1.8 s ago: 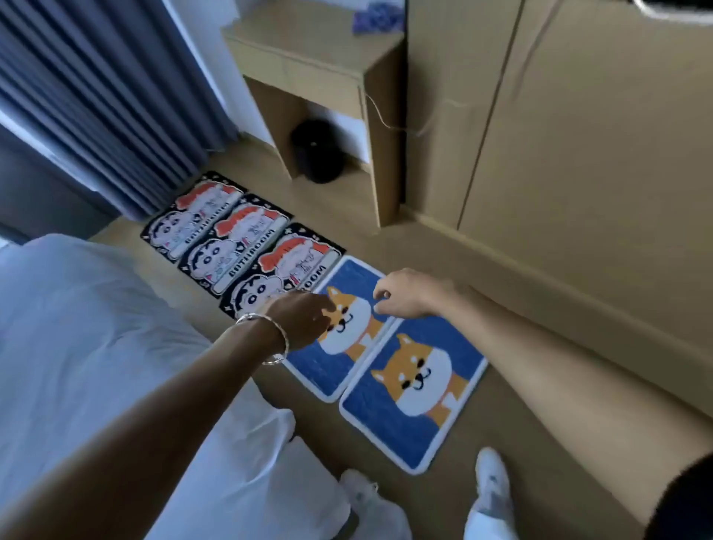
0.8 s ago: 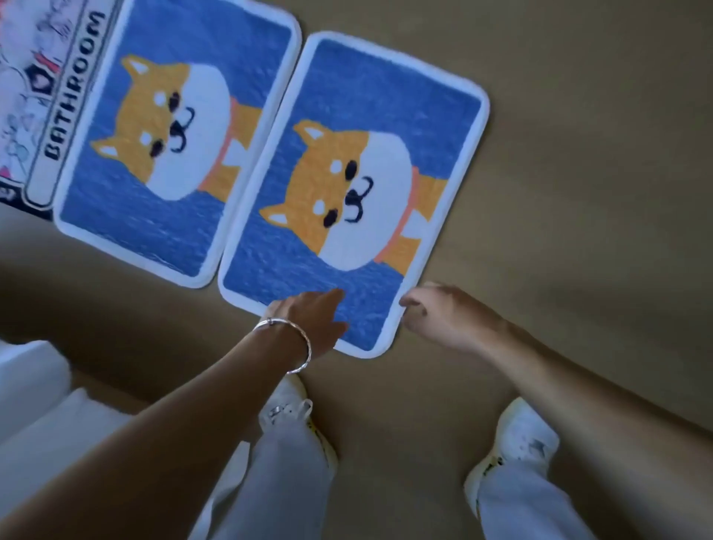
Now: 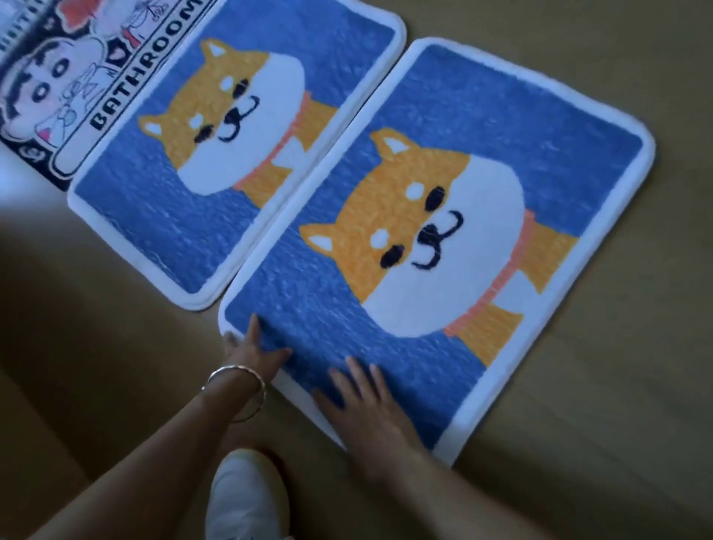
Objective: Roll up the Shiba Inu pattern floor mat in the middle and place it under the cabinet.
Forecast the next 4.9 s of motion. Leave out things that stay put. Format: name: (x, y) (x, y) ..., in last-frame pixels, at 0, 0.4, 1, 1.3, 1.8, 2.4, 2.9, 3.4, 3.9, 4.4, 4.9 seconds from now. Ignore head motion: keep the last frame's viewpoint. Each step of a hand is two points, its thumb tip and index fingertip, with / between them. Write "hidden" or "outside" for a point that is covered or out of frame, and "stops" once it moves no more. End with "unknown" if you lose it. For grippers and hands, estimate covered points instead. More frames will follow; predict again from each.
blue Shiba Inu floor mat: (435, 236) (518, 166) (532, 177) (531, 178) (524, 186) (522, 189) (516, 202) (517, 204) (518, 200) (515, 200) (513, 221)
left hand: (290, 347)/(254, 313) (386, 313)/(388, 288) (440, 336)/(441, 324) (459, 377)/(467, 349) (454, 329)/(476, 331) (437, 339)/(462, 319) (462, 315)/(459, 303) (458, 311)/(447, 306) (457, 310)/(451, 308) (445, 352)/(451, 300) (458, 368)/(466, 329)
right hand: (335, 442)/(314, 376) (511, 352)/(473, 310) (582, 397)/(581, 360) (569, 389)/(566, 385) (587, 397)/(572, 376) (569, 360)/(556, 344) (590, 355)/(585, 346) (593, 385)/(579, 360) (571, 347)/(566, 337) (586, 390)/(566, 338) (591, 389)/(558, 352)

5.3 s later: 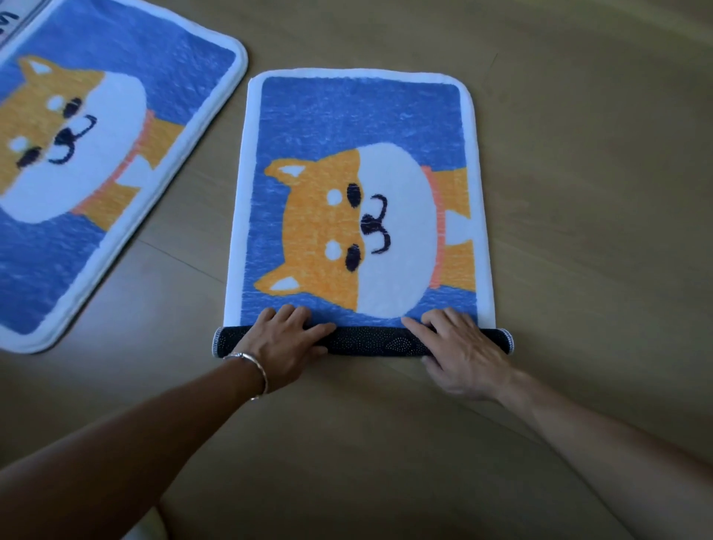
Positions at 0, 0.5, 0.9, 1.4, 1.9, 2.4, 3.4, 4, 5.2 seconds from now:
blue Shiba Inu floor mat: (361, 219) (361, 212) (360, 207) (359, 202) (354, 268) (352, 263) (352, 248) (351, 239) (352, 280)
left hand: (321, 344)/(325, 326) (324, 310)/(325, 296) (323, 329)/(342, 296) (330, 315)/(345, 269) (343, 390)/(336, 361) (367, 381)/(362, 336) (332, 386)/(342, 313) (332, 358)/(344, 289) (335, 366)/(341, 327)
right hand: (423, 353)/(406, 321) (411, 321)/(423, 324) (408, 309)/(413, 295) (417, 313)/(391, 273) (409, 393)/(381, 352) (394, 372)/(383, 344) (389, 346)/(377, 313) (366, 335)/(368, 285) (378, 367)/(367, 320)

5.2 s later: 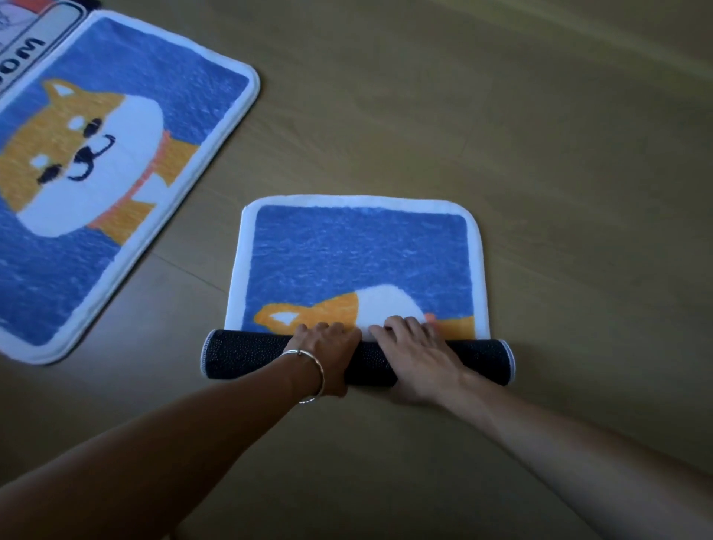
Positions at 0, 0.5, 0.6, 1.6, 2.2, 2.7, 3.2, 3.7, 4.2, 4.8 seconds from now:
blue Shiba Inu floor mat: (359, 294) (360, 301) (360, 300) (361, 290) (361, 306) (364, 324) (364, 332) (364, 337) (362, 356) (372, 290)
left hand: (342, 378)/(348, 340) (349, 378)/(354, 336) (352, 371)/(356, 326) (356, 343)/(364, 291) (360, 354)/(361, 304) (362, 358)/(361, 312) (372, 370)/(370, 302) (361, 383)/(367, 308) (327, 391)/(339, 319) (341, 319)/(345, 257)
right hand: (385, 380)/(374, 333) (381, 377)/(370, 334) (386, 383)/(370, 323) (400, 333)/(388, 298) (398, 337)/(389, 300) (395, 363)/(388, 296) (397, 363)/(390, 319) (394, 376)/(384, 304) (416, 394)/(402, 323) (416, 322)/(412, 259)

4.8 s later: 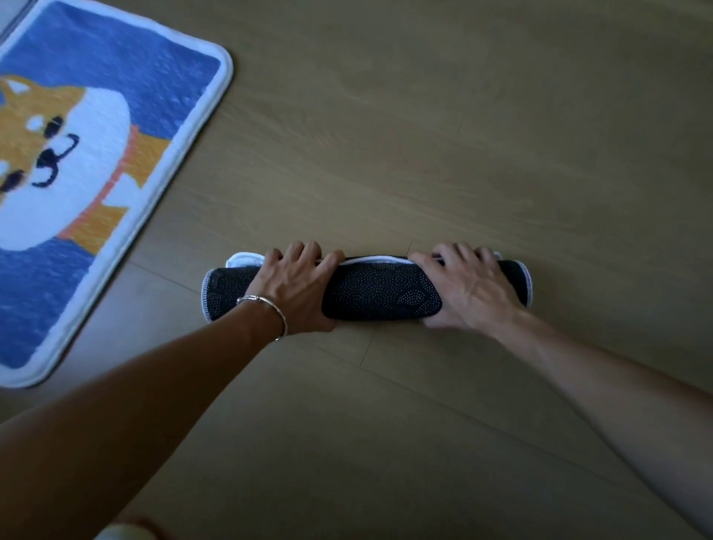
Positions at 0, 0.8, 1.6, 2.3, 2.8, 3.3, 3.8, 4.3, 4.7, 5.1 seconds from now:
blue Shiba Inu floor mat: (367, 288) (379, 397) hidden hidden hidden hidden hidden hidden hidden hidden
left hand: (336, 322)/(336, 254) (329, 410)/(342, 334) unknown
right hand: (416, 319)/(408, 252) (418, 433)/(421, 365) unknown

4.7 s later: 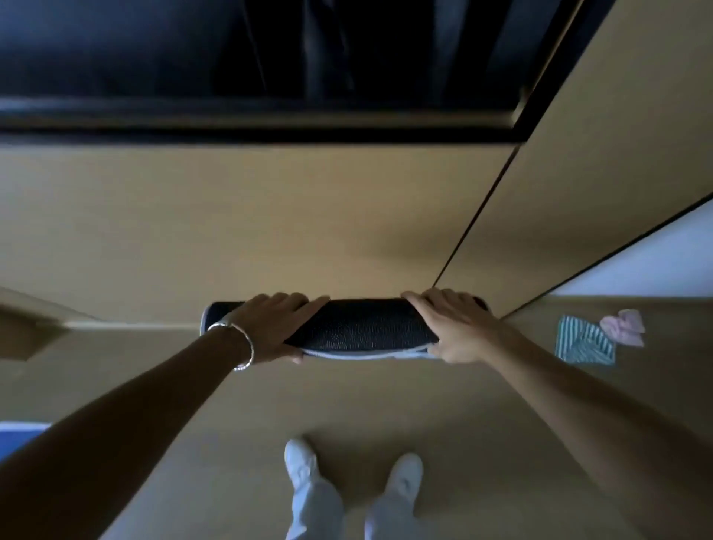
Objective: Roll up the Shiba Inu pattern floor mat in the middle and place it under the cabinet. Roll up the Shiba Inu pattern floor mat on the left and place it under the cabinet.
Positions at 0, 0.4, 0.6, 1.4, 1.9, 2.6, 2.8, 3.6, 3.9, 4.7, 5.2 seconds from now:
blue Shiba Inu floor mat: (350, 327) (332, 356) (330, 366) (336, 345) (331, 349) stops
left hand: (309, 353)/(327, 286) (304, 364)/(318, 330) (306, 373)/(317, 344) (310, 353)/(317, 334) (317, 360)/(324, 333) (303, 297)/(315, 296) (305, 260)/(309, 267) outside unknown
right hand: (421, 340)/(402, 287) (381, 366)/(367, 332) (373, 382)/(361, 352) (370, 358)/(359, 335) (358, 366)/(356, 343) (340, 313)/(331, 310) (335, 298)/(325, 294) outside/(3, 361) unknown

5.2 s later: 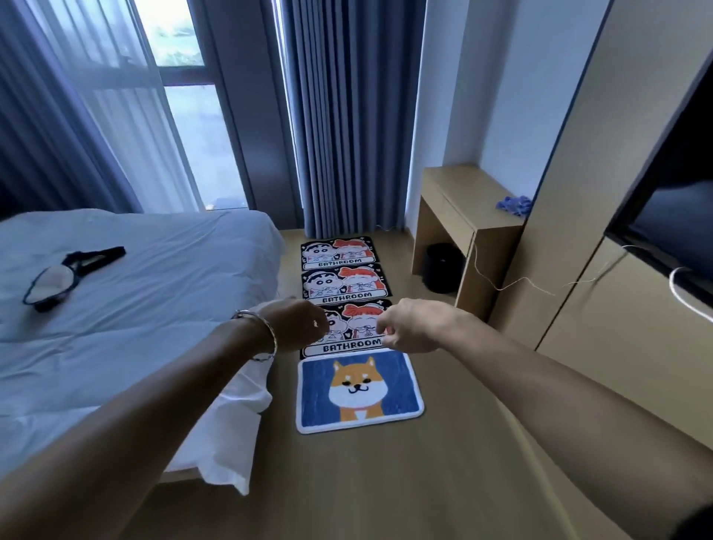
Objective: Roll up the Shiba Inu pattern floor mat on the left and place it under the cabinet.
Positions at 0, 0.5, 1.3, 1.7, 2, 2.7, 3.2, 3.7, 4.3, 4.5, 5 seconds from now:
blue Shiba Inu floor mat: (358, 389) (358, 389) (358, 389) (358, 389) (358, 389) (358, 386) (380, 408) (394, 428) stops
left hand: (324, 326)/(331, 331) (305, 307)/(311, 311) (304, 336)/(314, 337) (332, 401)/(337, 399) (334, 433)/(335, 428) (333, 426)/(330, 419) (396, 454)/(395, 453) (381, 503)/(397, 472) (357, 491)/(357, 490) (366, 483)/(364, 485) (365, 477)/(370, 473)
right hand: (380, 335)/(378, 333) (357, 311)/(355, 313) (337, 340)/(338, 348) (357, 411)/(355, 413) (360, 445)/(360, 443) (358, 440)/(358, 438) (392, 453)/(391, 453) (400, 510)/(407, 495) (392, 513)/(389, 499) (397, 509)/(393, 500) (396, 493)/(401, 492)

